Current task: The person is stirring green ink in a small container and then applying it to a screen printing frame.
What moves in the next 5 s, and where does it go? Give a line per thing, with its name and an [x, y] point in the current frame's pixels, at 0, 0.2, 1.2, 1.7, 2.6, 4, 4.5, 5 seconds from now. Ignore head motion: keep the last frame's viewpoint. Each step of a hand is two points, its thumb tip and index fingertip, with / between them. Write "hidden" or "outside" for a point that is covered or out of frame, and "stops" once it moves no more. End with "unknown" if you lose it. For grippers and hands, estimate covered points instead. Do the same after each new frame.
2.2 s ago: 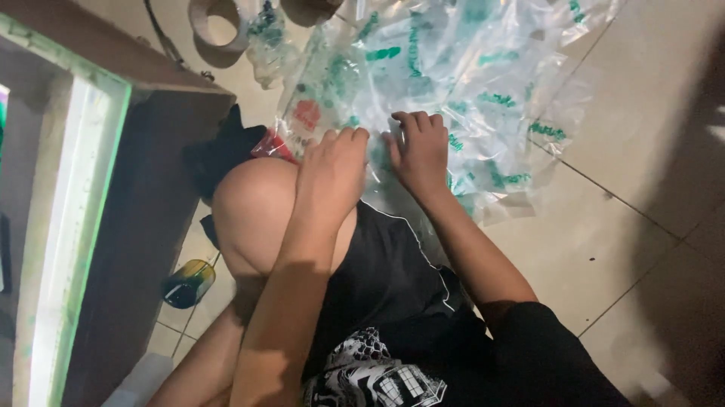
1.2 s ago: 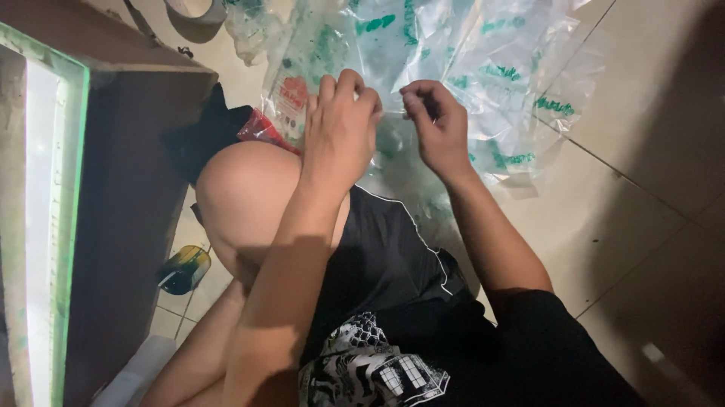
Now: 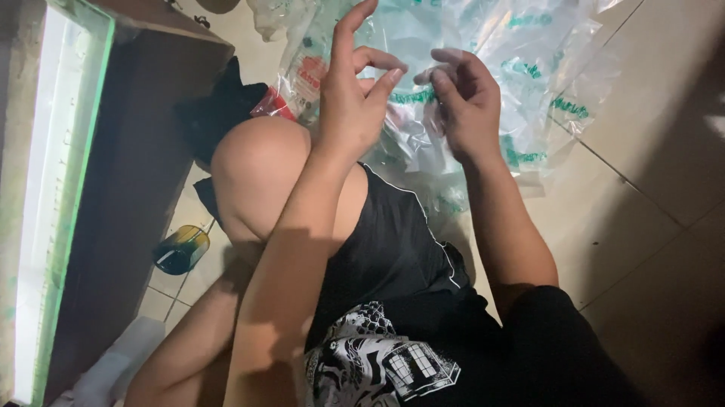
clear plastic bag with green print: [415, 111] [416, 101] [233, 256] [6, 362] outside [3, 287] outside outside
wooden screen printing frame: [14, 147] [14, 147] [14, 147] hidden hidden outside outside outside
left hand: [394, 80]/[367, 5] [410, 123]/[403, 74] [160, 291]/[163, 236] outside outside outside outside outside
right hand: [435, 79]/[436, 56] [444, 60]/[441, 42] [193, 199]/[167, 177] [18, 345]/outside outside [20, 278]/outside [0, 293]/outside outside

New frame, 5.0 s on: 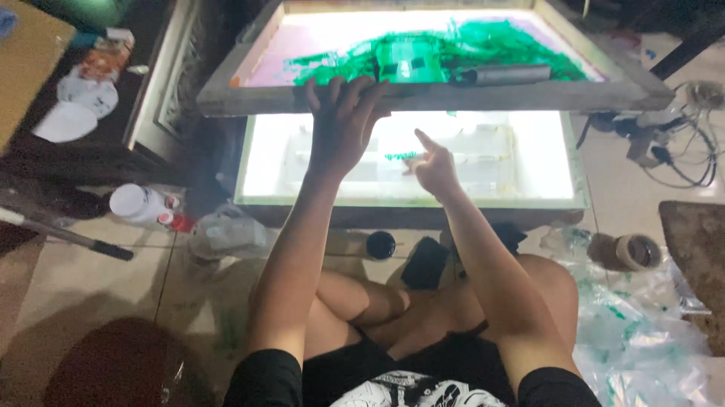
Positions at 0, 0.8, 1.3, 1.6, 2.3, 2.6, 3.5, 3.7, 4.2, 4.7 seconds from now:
wooden screen printing frame: [425, 54] [423, 64] [424, 60] [423, 63] [419, 64] [419, 64] [416, 119] stops
left hand: [387, 110]/[386, 79] [381, 116]/[385, 93] [382, 115]/[385, 95] [384, 120]/[385, 99] [381, 122]/[382, 100] [384, 127]/[382, 105] [383, 162]/[378, 144] [385, 161]/[379, 143] stops
right hand: [413, 165]/[417, 131] [395, 172]/[394, 154] [393, 167]/[396, 147] [390, 169]/[397, 149] [381, 169]/[397, 147] [422, 161]/[418, 156] [420, 175]/[414, 160] [406, 185]/[403, 163] stops

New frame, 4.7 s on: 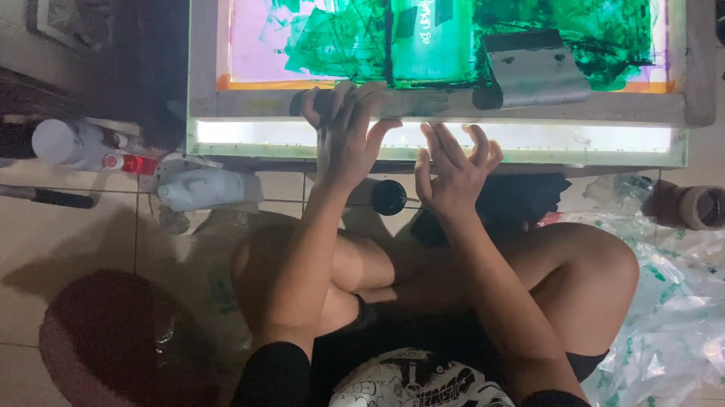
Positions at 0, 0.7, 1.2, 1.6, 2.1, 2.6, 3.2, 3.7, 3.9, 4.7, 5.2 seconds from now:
wooden screen printing frame: [444, 40] [448, 26] [451, 6] [447, 11] stops
small jar of green ink: [389, 197] [389, 197] [389, 197] [389, 197] [393, 185] [394, 201] [396, 189] [396, 101] outside outside outside
ink-covered spoon: [408, 200] [408, 200] [408, 200] [408, 200] [416, 188] [431, 205] [424, 214] [438, 114] outside outside hidden
left hand: [406, 115]/[390, 94] [407, 115]/[391, 92] [406, 121]/[388, 98] [377, 148]/[375, 144] [391, 208]/[392, 167] [399, 228]/[393, 169] [412, 211]/[382, 166] [421, 143]/[374, 70] [418, 41]/outside outside outside
right hand: [424, 150]/[423, 123] [424, 156]/[425, 129] [430, 160]/[428, 134] [435, 186]/[430, 182] [417, 205]/[412, 190] [422, 222]/[415, 185] [427, 209]/[421, 206] [468, 134]/[452, 116] [466, 11]/[455, 0] outside outside

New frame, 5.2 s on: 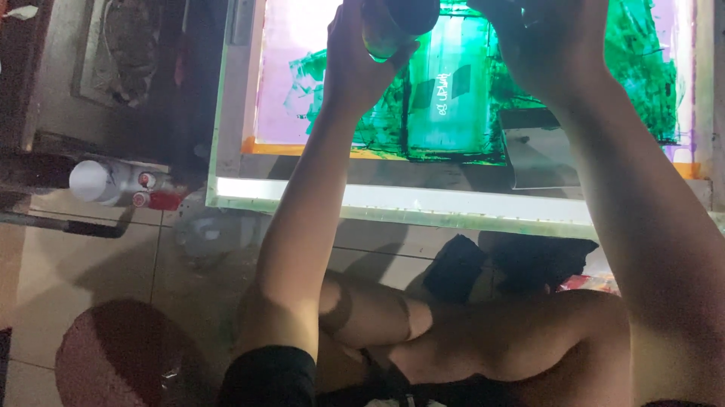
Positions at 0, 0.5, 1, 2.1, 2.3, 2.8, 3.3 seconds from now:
small jar of green ink: [400, 19] [400, 24] [395, 25] [387, 30] [378, 30] [375, 32] [383, 35]
left hand: [413, 49]/outside [411, 49]/outside [411, 43]/[375, 7] [412, 43]/[374, 6] [407, 35]/[371, 18] [403, 32]/[374, 17] [410, 41]/[377, 15]
right hand: [482, 12]/[486, 3] [526, 69]/[531, 63] [533, 98]/[538, 94] [526, 53]/[535, 48] [512, 23]/[521, 17] [508, 18]/[519, 11] [490, 36]/[492, 21]

